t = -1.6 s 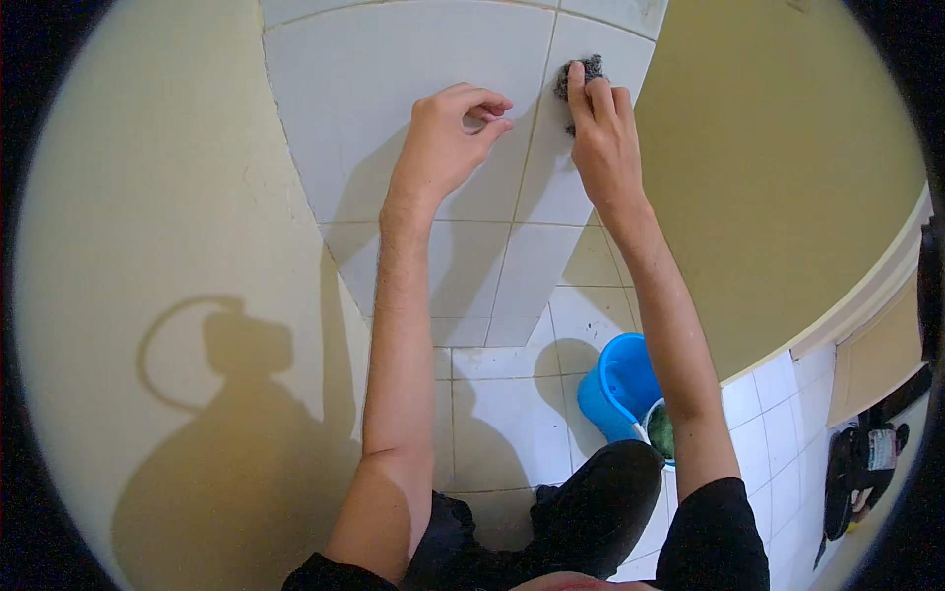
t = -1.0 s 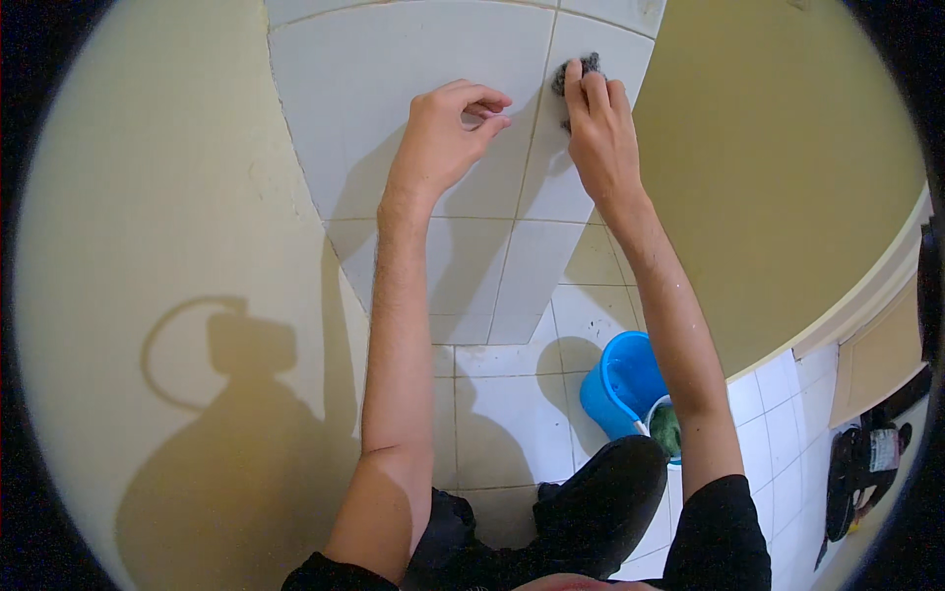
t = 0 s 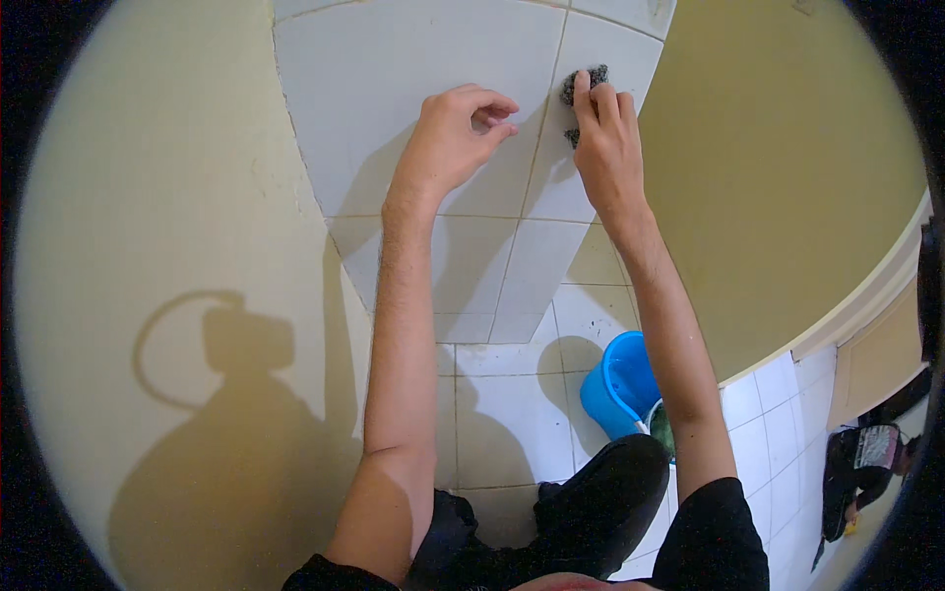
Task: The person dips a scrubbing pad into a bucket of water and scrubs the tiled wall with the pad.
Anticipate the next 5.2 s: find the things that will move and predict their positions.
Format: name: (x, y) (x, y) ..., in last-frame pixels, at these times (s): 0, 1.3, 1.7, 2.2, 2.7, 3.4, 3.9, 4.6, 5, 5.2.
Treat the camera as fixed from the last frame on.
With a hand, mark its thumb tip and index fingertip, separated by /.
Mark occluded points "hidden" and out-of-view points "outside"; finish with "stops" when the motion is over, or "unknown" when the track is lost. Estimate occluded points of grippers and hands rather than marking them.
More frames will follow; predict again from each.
dark steel wool scrubbing pad: (586, 90) (588, 81) (577, 62) (572, 61) (576, 76) (570, 64) (574, 77) (569, 56) (569, 56) (573, 72)
right hand: (586, 121)/(580, 74) (587, 114)/(582, 64) (577, 94)/(571, 43) (577, 98)/(567, 50) (578, 104)/(570, 57) (568, 98)/(564, 48) (576, 107)/(569, 62) (575, 90)/(569, 41) (576, 91)/(567, 44) (577, 103)/(568, 57)

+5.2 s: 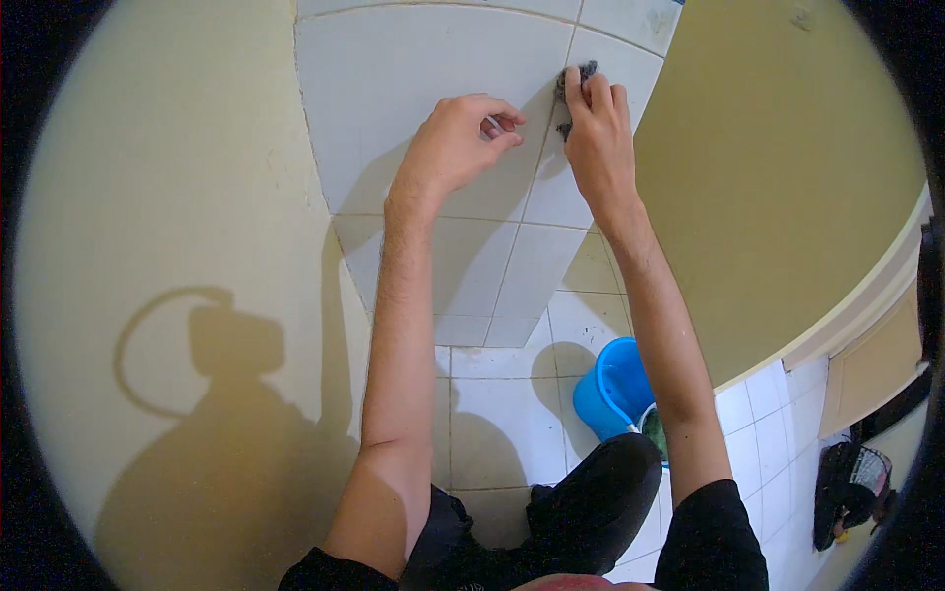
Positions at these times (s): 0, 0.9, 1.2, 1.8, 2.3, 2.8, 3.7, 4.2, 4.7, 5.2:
dark steel wool scrubbing pad: (576, 86) (592, 95) (602, 60) (603, 88) (617, 81) (617, 85) (633, 88) (632, 83) (645, 74) (647, 72)
right hand: (578, 115)/(572, 71) (589, 122)/(587, 79) (600, 95)/(598, 50) (602, 115)/(602, 74) (613, 107)/(613, 67) (617, 109)/(617, 70) (635, 107)/(634, 73) (638, 104)/(634, 69) (645, 98)/(644, 61) (651, 94)/(648, 60)

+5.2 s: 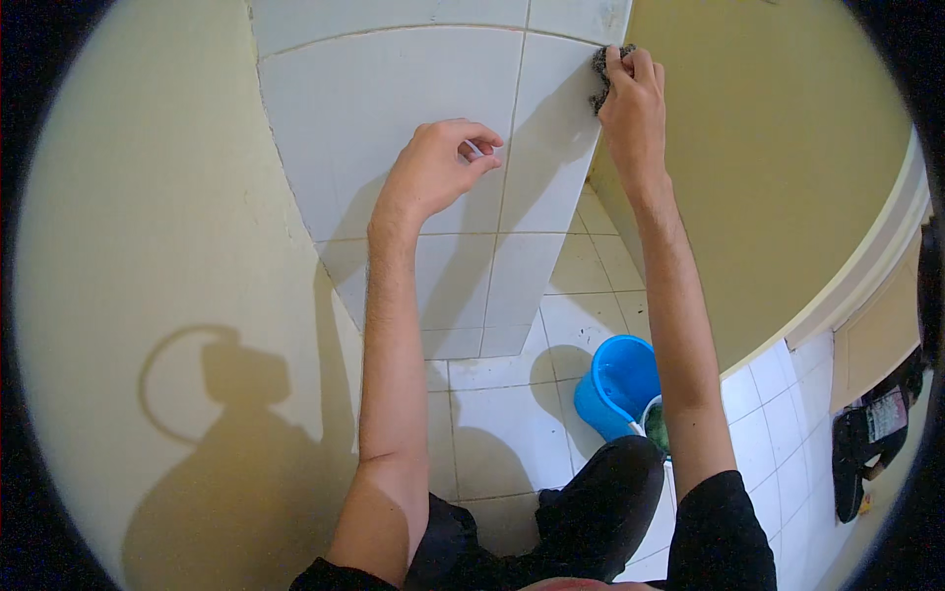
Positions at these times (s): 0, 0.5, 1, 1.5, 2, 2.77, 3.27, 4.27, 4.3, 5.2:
dark steel wool scrubbing pad: (610, 66) (610, 68) (607, 73) (608, 63) (604, 92) (603, 88) (591, 112) (596, 121) (597, 115) (602, 101)
right hand: (616, 88)/(610, 54) (614, 90)/(609, 55) (610, 96)/(605, 60) (613, 85)/(607, 49) (607, 114)/(601, 79) (606, 111)/(600, 73) (603, 109)/(599, 87) (604, 129)/(600, 103) (602, 124)/(599, 97) (604, 114)/(600, 82)

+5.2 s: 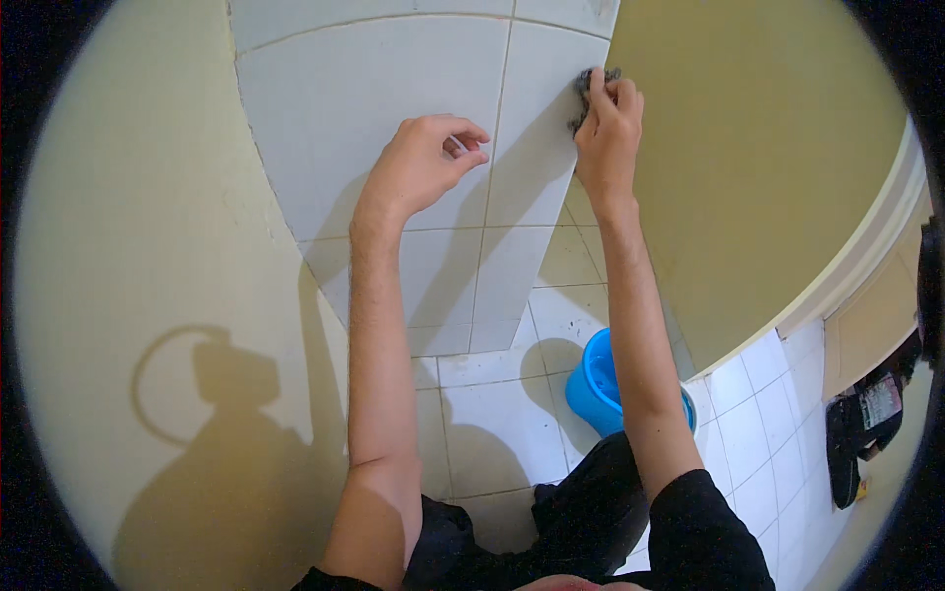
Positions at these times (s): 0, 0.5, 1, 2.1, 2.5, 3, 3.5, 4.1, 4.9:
dark steel wool scrubbing pad: (592, 90) (585, 105) (569, 81) (554, 110) (518, 130) (518, 123) (518, 116) (512, 60) (523, 138)
left hand: (480, 156)/(480, 142) (479, 158)/(478, 144) (480, 156)/(480, 140) (484, 161)/(484, 145) (474, 160)/(475, 145) (472, 158)/(471, 142) (473, 160)/(473, 144) (456, 150)/(458, 133) (478, 133)/(480, 128)
right hand: (594, 103)/(590, 71) (587, 129)/(585, 89) (567, 111)/(566, 71) (551, 129)/(552, 91) (512, 153)/(511, 112) (515, 149)/(510, 105) (515, 141)/(511, 100) (504, 99)/(507, 65) (511, 163)/(513, 119)

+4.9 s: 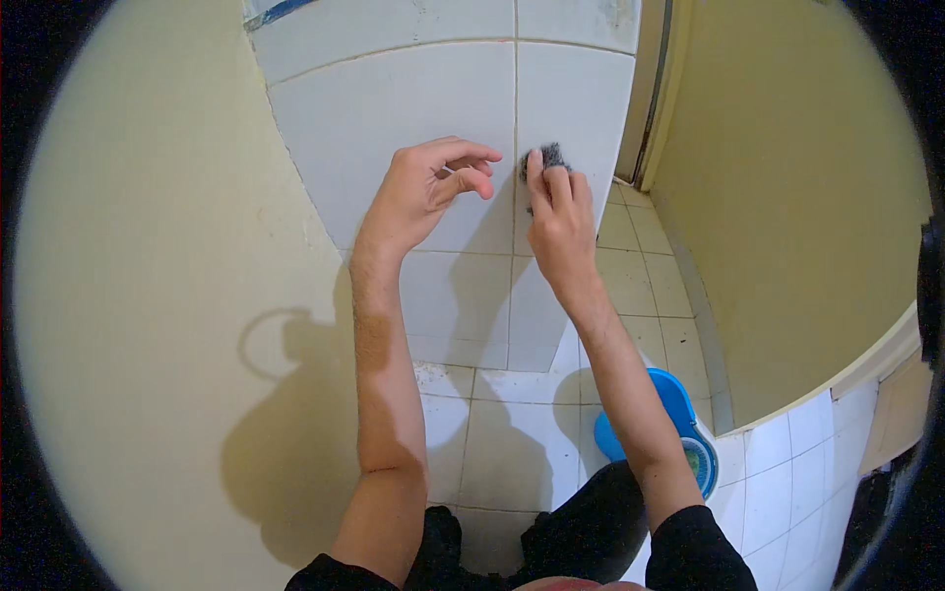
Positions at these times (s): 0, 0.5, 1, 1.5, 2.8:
dark steel wool scrubbing pad: (545, 165) (557, 143) (549, 144) (556, 142) (581, 146)
right hand: (533, 192)/(532, 146) (557, 172)/(554, 125) (551, 177)/(548, 129) (555, 174)/(556, 132) (582, 169)/(579, 128)

